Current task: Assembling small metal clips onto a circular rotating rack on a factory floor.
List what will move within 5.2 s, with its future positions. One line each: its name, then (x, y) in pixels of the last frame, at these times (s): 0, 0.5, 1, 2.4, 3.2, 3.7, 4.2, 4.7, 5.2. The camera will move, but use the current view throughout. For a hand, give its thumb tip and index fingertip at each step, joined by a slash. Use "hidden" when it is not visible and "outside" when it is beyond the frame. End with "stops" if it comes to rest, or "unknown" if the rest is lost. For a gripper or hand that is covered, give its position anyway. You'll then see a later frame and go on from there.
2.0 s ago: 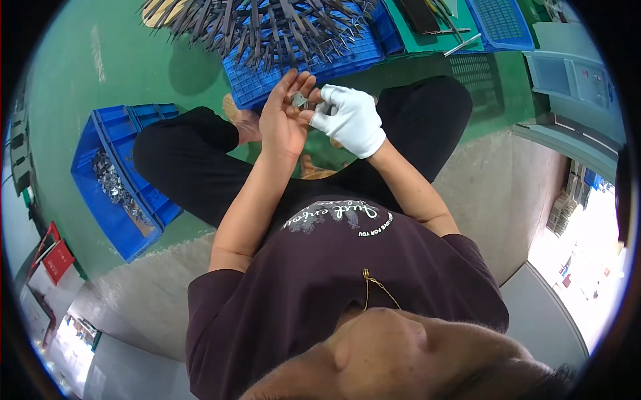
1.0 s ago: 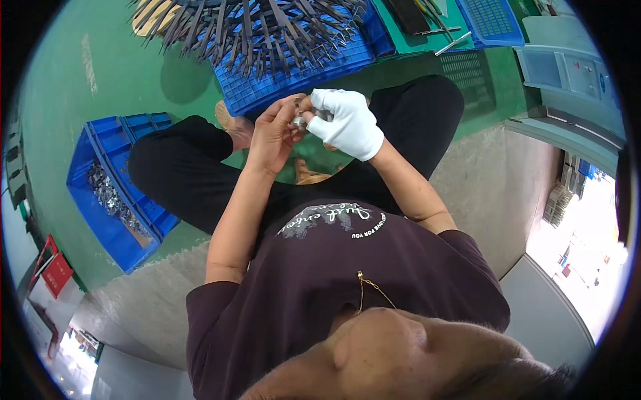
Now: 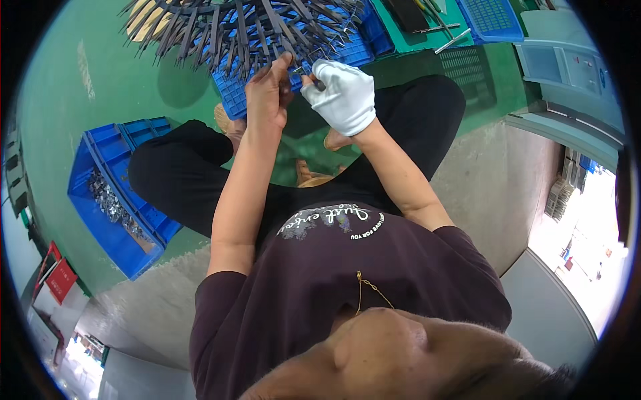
small metal clip: hidden hidden hidden hidden hidden hidden hidden (284, 109) (354, 61)
left hand: (285, 61)/(286, 64) (283, 55)/(285, 58) (287, 56)/(281, 61) (283, 54)/(284, 55) (286, 54)/(285, 56) (294, 56)/(287, 64) (290, 57)/(288, 59) (260, 87)/(287, 82) (344, 41)/(352, 41)
right hand: (313, 79)/(319, 80) (312, 73)/(320, 75) (309, 73)/(317, 72) (311, 71)/(320, 73) (309, 70)/(318, 74) (312, 73)/(317, 73) (311, 70)/(318, 70) (321, 101)/(327, 97) (369, 68)/(369, 64)

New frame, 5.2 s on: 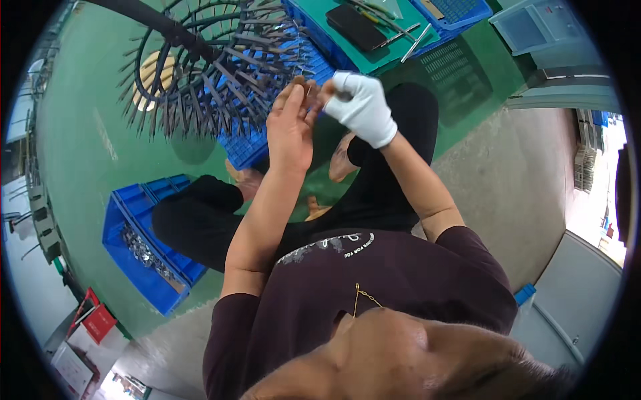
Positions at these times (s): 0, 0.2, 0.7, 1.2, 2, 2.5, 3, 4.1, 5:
small metal clip: (312, 99) (327, 26) (304, 19) (298, 21) stops
handful of metal clips: hidden hidden hidden hidden hidden hidden hidden (159, 273) (236, 199)
left hand: (291, 86)/(305, 81) (294, 45)/(304, 47) (272, 23)/(288, 28) (268, 26)/(284, 33) (277, 28)/(283, 22) (319, 93)/(321, 91) (180, 258)/(171, 253) (150, 271)/(148, 261) (220, 181)/(226, 170)
right hand: (324, 101)/(324, 98) (335, 29)/(335, 27) (313, 20)/(312, 15) (310, 20)/(307, 16) (309, 20)/(309, 15) (315, 20)/(311, 15) (346, 53)/(339, 47) (329, 117)/(321, 114) (272, 174)/(250, 164)

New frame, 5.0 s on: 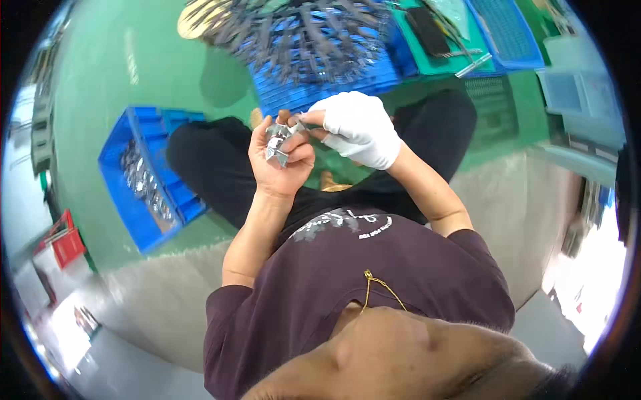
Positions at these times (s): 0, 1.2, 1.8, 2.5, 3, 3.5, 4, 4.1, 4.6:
handful of metal clips: (277, 144) (378, 55) (381, 43) (378, 40) (376, 41) (385, 71) (373, 84) (374, 88) (375, 89)
small metal clip: (298, 126) (395, 27) (387, 19) (384, 13) (383, 13) (388, 23) hidden hidden hidden
left hand: (266, 121)/(279, 111) (371, 22)/(371, 29) (365, 14)/(367, 22) (362, 16)/(362, 23) (361, 15)/(361, 20) (363, 36)/(385, 41) (361, 51)/(380, 55) (363, 53)/(382, 57) (362, 52)/(378, 62)
right hand: (326, 131)/(310, 112) (403, 28)/(403, 24) (394, 23)/(392, 19) (392, 20)/(391, 17) (390, 22)/(385, 17) (410, 61)/(409, 50) (392, 84)/(394, 76) (392, 84)/(393, 75) (388, 78)/(388, 78)

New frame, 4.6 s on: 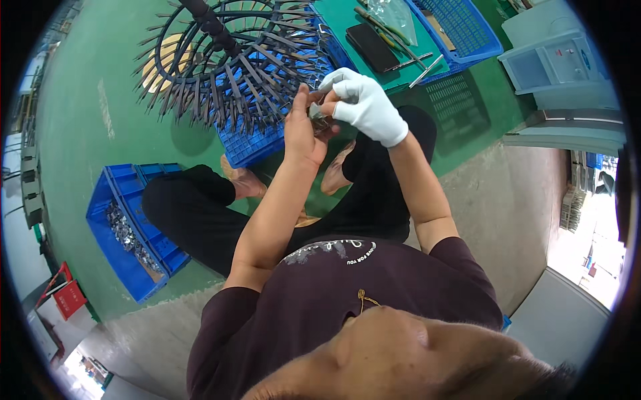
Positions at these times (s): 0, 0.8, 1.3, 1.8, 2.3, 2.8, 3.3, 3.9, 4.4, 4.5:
handful of metal clips: (319, 122) (324, 132) (318, 145) (297, 126) (298, 111) (315, 98) (314, 93) (313, 85) (313, 92) (319, 106)
small metal clip: (317, 111) (332, 114) (337, 122) (325, 116) (330, 95) (319, 66) (312, 66) (311, 62) (311, 63) (315, 69)
left hand: (300, 88)/(319, 93) (314, 101)/(323, 106) (326, 114)/(331, 113) (318, 109)/(314, 104) (314, 89)/(311, 85) (298, 64)/(300, 75) (296, 64)/(297, 72) (297, 64)/(297, 72) (294, 67)/(300, 75) (295, 71)/(307, 78)
right hand: (325, 110)/(328, 109) (336, 100)/(347, 109) (343, 116)/(345, 116) (328, 119)/(329, 127) (335, 89)/(335, 92) (333, 67)/(332, 63) (326, 68)/(324, 62) (328, 64)/(327, 60) (325, 68)/(325, 63) (334, 66)/(333, 59)

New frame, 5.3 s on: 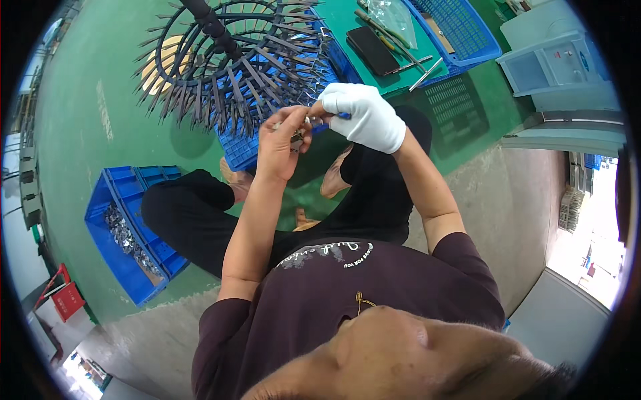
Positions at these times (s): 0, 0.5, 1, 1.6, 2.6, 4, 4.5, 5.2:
handful of metal clips: (296, 140) (301, 135) (292, 121) (302, 134) (302, 111) (305, 111) (304, 115) (294, 158)
small metal clip: (311, 120) (314, 111) (320, 103) (318, 110) (304, 92) stops
left hand: (298, 111)/(305, 113) (306, 108)/(308, 107) (314, 107)/(310, 105) (300, 102)/(309, 103) (290, 78)/(289, 86) (295, 79)/(292, 83) (295, 81)/(293, 86) (269, 113)/(309, 126)
right hand: (328, 116)/(319, 113) (325, 111)/(318, 103) (331, 103)/(326, 92) (330, 114)/(323, 108) (314, 99)/(314, 95) (322, 100)/(316, 91) (319, 101)/(315, 93) (305, 132)/(292, 126)

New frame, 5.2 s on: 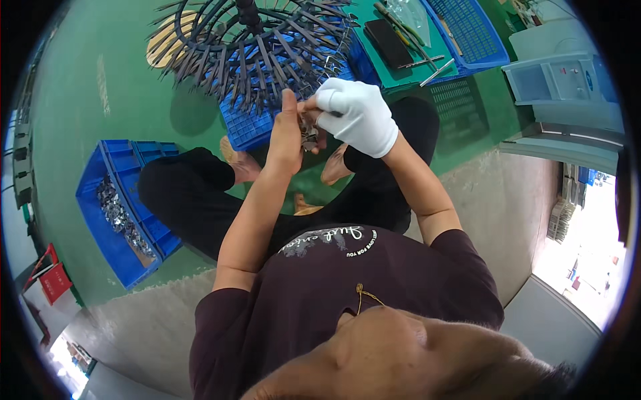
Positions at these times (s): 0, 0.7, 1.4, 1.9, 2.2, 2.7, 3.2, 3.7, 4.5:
handful of metal clips: (309, 137) (301, 114) (300, 106) (300, 106) (293, 124) (287, 149) (287, 154) (266, 132) (276, 115)
small metal clip: (302, 116) (319, 86) (315, 78) (315, 77) (304, 89) stops
small metal clip: hidden hidden hidden hidden hidden (290, 144) (303, 125) (294, 116) (296, 100)
left hand: (289, 89)/(326, 107) (300, 77)/(304, 83) (297, 71)/(296, 76) (298, 71)/(297, 74) (283, 88)/(294, 90) (273, 116)/(291, 113) (281, 123)/(293, 122) (285, 117)/(284, 122) (279, 83)/(278, 90)
right hand: (323, 112)/(311, 104) (336, 92)/(337, 90) (330, 86)/(333, 86) (328, 86)/(332, 86) (330, 92)/(333, 88) (302, 146)/(291, 136) (307, 124)/(303, 124) (302, 131)/(304, 122) (311, 106)/(314, 106)

